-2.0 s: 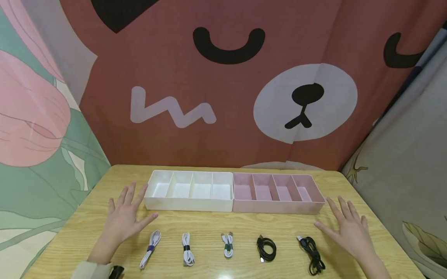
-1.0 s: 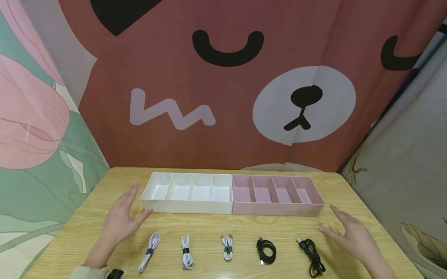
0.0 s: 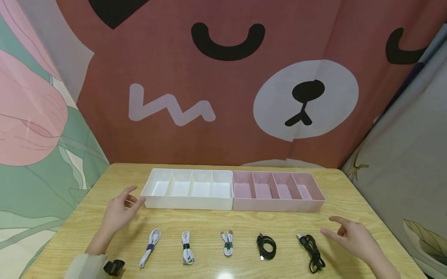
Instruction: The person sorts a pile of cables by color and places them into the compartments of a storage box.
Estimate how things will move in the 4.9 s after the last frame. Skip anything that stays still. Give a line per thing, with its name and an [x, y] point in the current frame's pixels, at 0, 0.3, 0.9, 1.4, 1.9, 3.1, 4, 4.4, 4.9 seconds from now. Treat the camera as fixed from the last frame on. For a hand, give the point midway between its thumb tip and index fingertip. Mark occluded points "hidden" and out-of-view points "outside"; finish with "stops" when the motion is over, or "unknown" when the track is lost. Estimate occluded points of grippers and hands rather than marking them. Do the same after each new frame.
black bundled USB cable: [312, 251] [312, 251] [312, 251] [312, 251] [312, 251] [311, 251] [311, 248] [309, 246] [310, 241]
right hand: [328, 226] [327, 230] [322, 235] [315, 238] [311, 242] [307, 243] [309, 243] stops

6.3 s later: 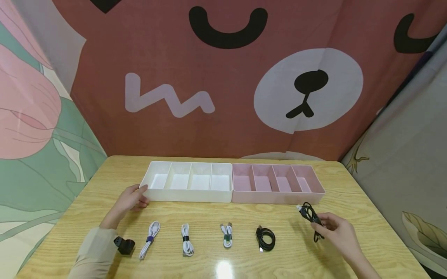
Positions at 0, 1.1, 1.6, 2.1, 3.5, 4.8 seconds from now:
black bundled USB cable: [312, 219] [312, 201] [310, 195] [307, 190] [294, 174] [284, 166]
right hand: [315, 221] [315, 203] [314, 198] [311, 194] [298, 178] [288, 167]

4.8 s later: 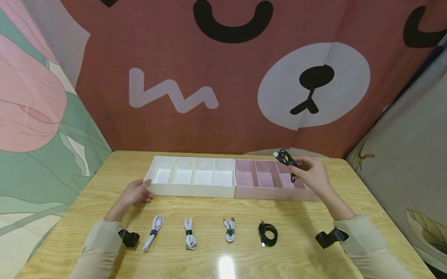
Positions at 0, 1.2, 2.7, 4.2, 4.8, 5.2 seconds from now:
black bundled USB cable: [288, 162] [276, 159] [261, 163] [250, 169] [247, 179] [246, 179]
right hand: [292, 164] [280, 160] [264, 164] [252, 170] stops

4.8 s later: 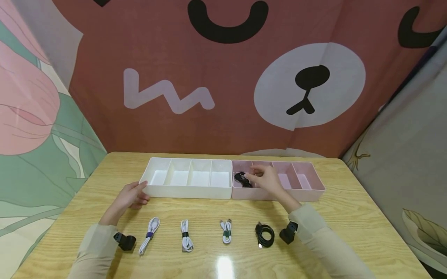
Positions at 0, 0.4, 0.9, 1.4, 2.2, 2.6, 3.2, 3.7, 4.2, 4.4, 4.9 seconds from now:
right hand: [249, 172] [251, 172] [252, 174] [256, 173] [261, 172] [262, 175] [263, 181] [268, 186] [269, 195] [269, 201] [272, 209]

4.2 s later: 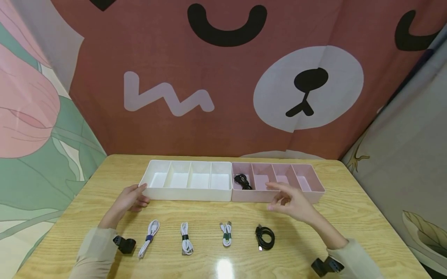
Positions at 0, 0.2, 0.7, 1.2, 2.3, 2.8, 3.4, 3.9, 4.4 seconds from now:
right hand: [269, 197] [269, 203] [272, 212] [270, 221] [268, 238] stops

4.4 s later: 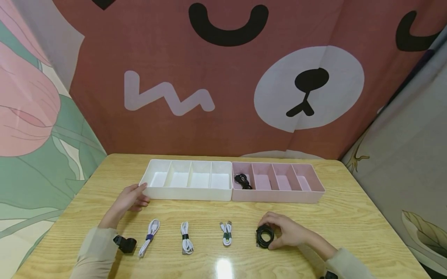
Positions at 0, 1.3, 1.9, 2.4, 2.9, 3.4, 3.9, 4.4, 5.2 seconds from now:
black round coiled cable: [265, 236] [266, 225] [266, 222] [267, 218] [268, 212] [268, 205] [270, 198] [271, 191] [271, 183]
right hand: [265, 238] [266, 227] [267, 224] [268, 220] [268, 215] [269, 207] [270, 201] [271, 193] [272, 185]

